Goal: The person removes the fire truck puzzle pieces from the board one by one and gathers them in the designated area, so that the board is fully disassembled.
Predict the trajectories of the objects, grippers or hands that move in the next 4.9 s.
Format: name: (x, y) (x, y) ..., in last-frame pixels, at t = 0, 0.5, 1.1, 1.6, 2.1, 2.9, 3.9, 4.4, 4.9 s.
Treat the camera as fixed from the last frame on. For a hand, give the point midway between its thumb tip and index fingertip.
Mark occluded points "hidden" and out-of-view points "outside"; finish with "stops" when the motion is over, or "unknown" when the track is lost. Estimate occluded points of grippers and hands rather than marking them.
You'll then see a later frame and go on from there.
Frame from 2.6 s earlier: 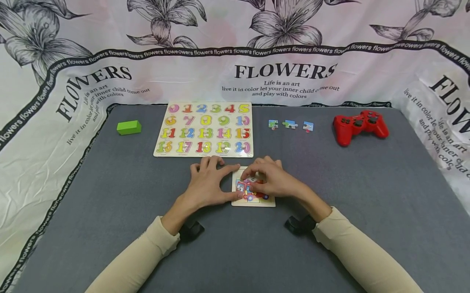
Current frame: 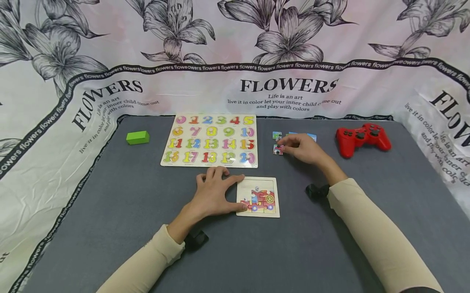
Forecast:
right hand: (283, 147) (282, 149) (283, 149) (282, 147) (283, 145) (266, 177) (262, 193) stops

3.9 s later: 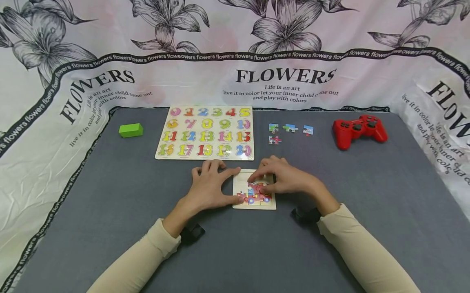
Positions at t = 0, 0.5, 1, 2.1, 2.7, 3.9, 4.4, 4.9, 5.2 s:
red and blue jigsaw piece: (254, 188) (254, 188) (254, 189) (255, 188) (254, 187) (273, 159) (290, 151) stops
right hand: (259, 186) (258, 186) (259, 185) (258, 186) (256, 185) (275, 156) (292, 147) (292, 149) (295, 152)

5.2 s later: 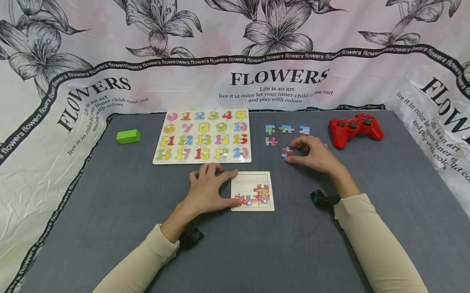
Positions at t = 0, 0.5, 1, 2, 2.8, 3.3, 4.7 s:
red and blue jigsaw piece: (287, 152) (287, 151) (287, 145) stops
right hand: (291, 153) (290, 152) (291, 146) (293, 144) (293, 142) (283, 142) (264, 190)

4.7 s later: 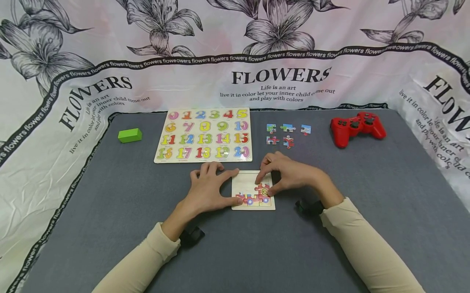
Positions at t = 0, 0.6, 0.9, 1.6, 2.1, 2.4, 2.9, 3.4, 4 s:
red jigsaw piece with yellow hose reel: (264, 190) (263, 191) (263, 191) (263, 190) (263, 190) (263, 189) (265, 180) (283, 160) (304, 148)
right hand: (265, 189) (265, 191) (264, 192) (265, 191) (265, 192) (264, 191) (267, 182) (285, 161) (305, 149)

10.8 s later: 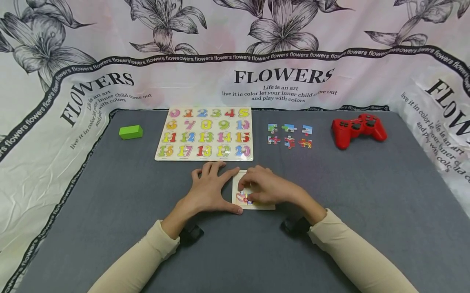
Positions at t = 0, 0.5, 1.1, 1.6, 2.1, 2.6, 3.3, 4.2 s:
cream corner jigsaw piece with red bumper: (242, 198) (242, 198) (242, 197) (250, 178) (266, 159) (271, 158) (270, 158) (273, 153)
right hand: (249, 195) (249, 195) (246, 194) (254, 173) (271, 154) (274, 152) (274, 158) (278, 155)

